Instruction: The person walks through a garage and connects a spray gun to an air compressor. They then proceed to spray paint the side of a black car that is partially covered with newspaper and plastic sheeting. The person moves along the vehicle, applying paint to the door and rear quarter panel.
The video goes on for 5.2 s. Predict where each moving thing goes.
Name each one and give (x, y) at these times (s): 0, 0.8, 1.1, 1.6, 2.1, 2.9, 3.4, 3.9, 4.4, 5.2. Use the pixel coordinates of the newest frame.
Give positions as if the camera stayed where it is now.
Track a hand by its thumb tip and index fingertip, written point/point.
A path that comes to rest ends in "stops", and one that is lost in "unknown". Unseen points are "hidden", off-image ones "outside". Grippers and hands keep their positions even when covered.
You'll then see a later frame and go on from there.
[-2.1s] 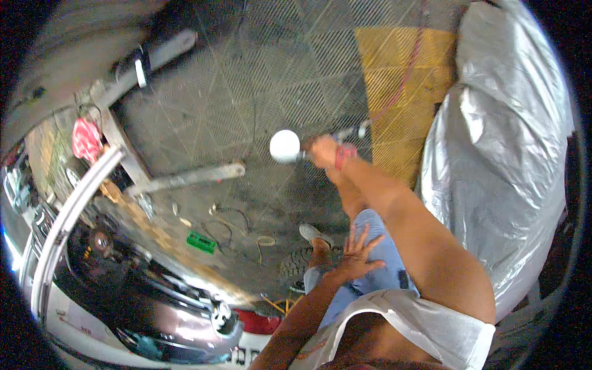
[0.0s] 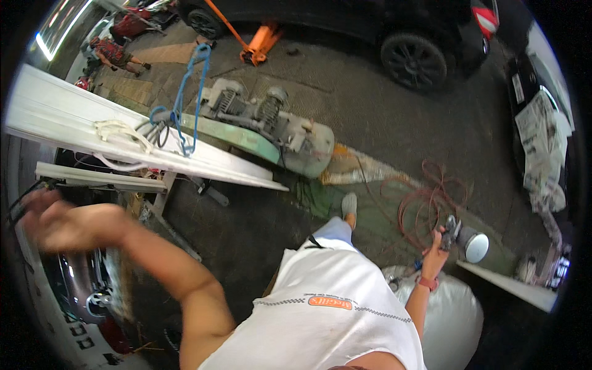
spray gun with white-lidded cup: (460, 239) (440, 74) (431, 66) (420, 68) (391, 54) (376, 56) (359, 53) (351, 48) (344, 56) (314, 75)
white folding door: (139, 139) (124, 153) (104, 154) (124, 156) (164, 169) (255, 307) (290, 330) (261, 319) (154, 212) (225, 337)
red air hose: (427, 205) (437, 166) (459, 138) (408, 199) (412, 205) (402, 185) (398, 169) (400, 150) (404, 152) (389, 150)
left hand: (50, 224)/(29, 220) (175, 168)/(176, 181) (174, 186)/(170, 201) (180, 169)/(180, 190) (173, 147)/(180, 176) (280, 322)/(269, 357) (342, 346)/outside (312, 325)/outside unknown
right hand: (440, 233)/(440, 228) (452, 90)/(444, 80) (447, 75)/(438, 70) (433, 74)/(426, 72) (406, 61)/(388, 59) (391, 55)/(382, 59) (373, 53)/(363, 58) (365, 44)/(358, 49) (363, 52)/(347, 61) (343, 87)/(333, 100)

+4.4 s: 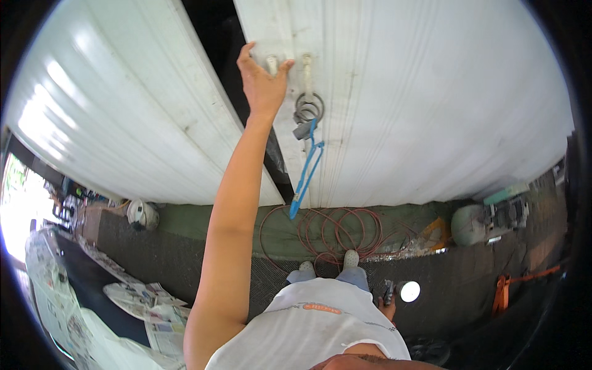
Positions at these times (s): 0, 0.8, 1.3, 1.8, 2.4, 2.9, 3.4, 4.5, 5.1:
spray gun with white-lidded cup: (398, 291) (424, 269) (425, 250) (343, 231) (206, 243) (173, 209) (178, 195) hidden (117, 271)
white folding door: (319, 102) (297, 99) (282, 110) (311, 110) stops
red air hose: (333, 233) (346, 233) (353, 236) (311, 254) hidden hidden hidden hidden hidden
left hand: (294, 64)/(251, 46) (274, 69)/(249, 62) (254, 79)/(233, 69) (265, 310)/(260, 309) (247, 318)/(257, 320) (225, 320)/(227, 321) (193, 300)/(197, 303) (131, 266)/(136, 271) (119, 256)/(123, 262)
right hand: (381, 301)/(394, 287) (395, 266)/(401, 254) (398, 255)/(400, 241) (342, 251)/(332, 235) (217, 261)/(203, 249) (176, 223)/(172, 212) (169, 203)/(169, 194) (123, 207)/(128, 205) (96, 209)/(99, 207)

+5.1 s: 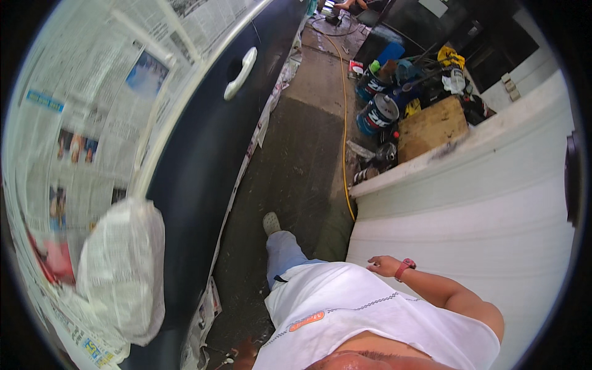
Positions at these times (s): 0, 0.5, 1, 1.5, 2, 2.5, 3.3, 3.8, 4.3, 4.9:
spray gun with white-lidded cup: (228, 359) (257, 305) (288, 168) (350, 66) (358, 53) (347, 49) outside (326, 55) (320, 51) (304, 61)
red air hose: hidden hidden (324, 236) (337, 150) (344, 85) (357, 66) (374, 42) (380, 89) (364, 120) (363, 121)
left hand: (255, 336)/(246, 331) (253, 304)/(241, 300) (294, 184)/(291, 181) (343, 86)/(338, 83) (345, 64)/(350, 69) (335, 68)/(339, 70) (335, 17)/(335, 17) (345, 64)/(341, 63) (344, 72)/(341, 70) (333, 87)/(328, 84)
right hand: (367, 269)/(369, 262) (365, 192)/(363, 188) (352, 136)/(344, 135) (344, 62)/(349, 61) (356, 45)/(349, 52) (347, 39)/(343, 46) outside (342, 50)/(332, 57) (331, 50)/(323, 54) (316, 55)/(308, 68)

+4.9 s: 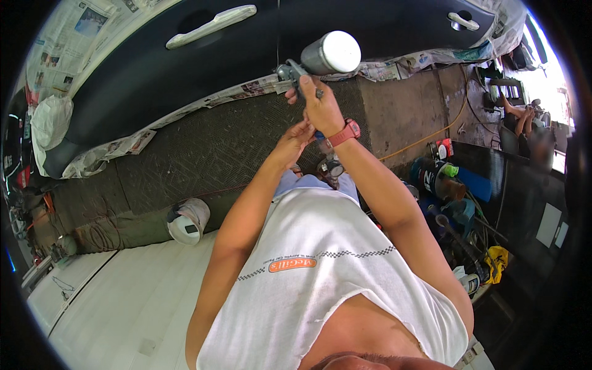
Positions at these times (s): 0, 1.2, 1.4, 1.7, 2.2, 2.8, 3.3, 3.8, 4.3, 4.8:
spray gun with white-lidded cup: (310, 68) (354, 50) (399, 50) (444, 56) (427, 41) (344, 24) (442, 43) (396, 56) (334, 70) (431, 71)
red air hose: (227, 191) (334, 183) (341, 177) (359, 176) (353, 177) (341, 187) (359, 170) (329, 168) (256, 189) hidden
left hand: (313, 128)/(321, 120) (337, 116)/(341, 108) (304, 142)/(304, 135) (234, 205)/(235, 206) (248, 186)/(246, 182) (242, 196)/(242, 195) (244, 193)/(243, 190) (245, 195)/(243, 193) (243, 201)/(240, 198) (240, 200)/(238, 196)
right hand: (305, 77)/(294, 79) (351, 52)/(336, 58) (396, 50)/(378, 54) (442, 50)/(422, 54) (427, 37)/(404, 40) (349, 24)/(324, 33) (443, 38)/(422, 39) (387, 61)/(371, 66) (327, 82)/(319, 79) (421, 69)/(409, 68)

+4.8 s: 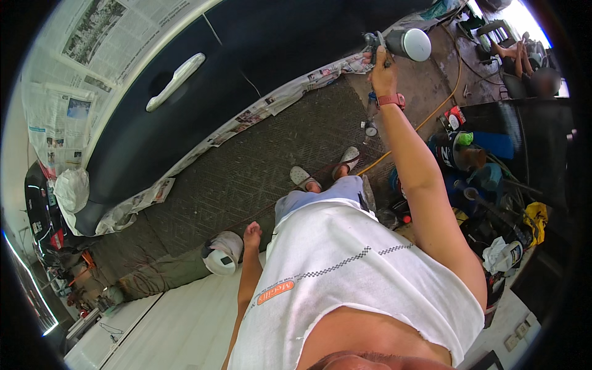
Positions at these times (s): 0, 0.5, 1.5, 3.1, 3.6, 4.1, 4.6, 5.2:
spray gun with white-lidded cup: (390, 45) (313, 74) (442, 34) (456, 14) (478, 19) (449, 7) (460, 19) (447, 25)
red air hose: hidden hidden (398, 143) (446, 111) (432, 108) (451, 107) (436, 112) (433, 111)
left hand: (258, 224)/(256, 222) (257, 224)/(255, 221) (292, 207)/(288, 205) (332, 189)/(325, 188) (330, 190)/(323, 189) (329, 189)/(321, 187) (330, 190)/(323, 189) (332, 194)/(324, 191)
right hand: (379, 48)/(369, 52) (306, 87)/(299, 90) (439, 35)/(423, 35) (458, 14)/(442, 18) (478, 16)/(466, 17) (452, 8)/(438, 11) (460, 19)/(448, 22) (446, 29)/(436, 34)

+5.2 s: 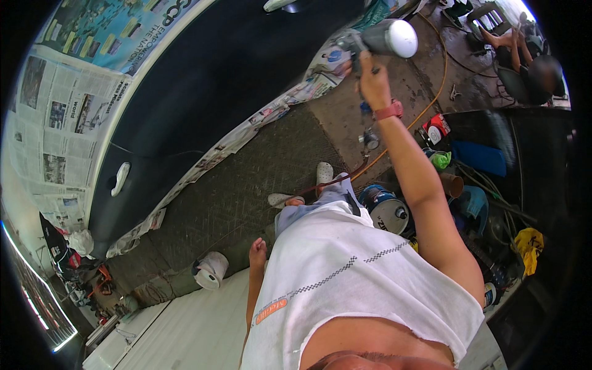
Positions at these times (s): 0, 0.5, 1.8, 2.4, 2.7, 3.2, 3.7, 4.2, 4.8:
spray gun with white-lidded cup: (366, 44) (321, 67) (340, 69) (388, 55) (334, 80) (389, 48) (396, 41) (377, 38) (329, 40)
red air hose: (331, 183) (335, 186) (343, 179) (339, 165) (339, 176) (352, 168) (355, 167) (336, 182) (331, 188)
right hand: (362, 52)/(350, 63) (316, 81)/(311, 92) (336, 82)/(330, 88) (379, 61)/(367, 68) (330, 92)/(325, 96) (382, 52)/(371, 61) (391, 45)/(376, 53) (368, 42)/(355, 52) (329, 47)/(318, 59)

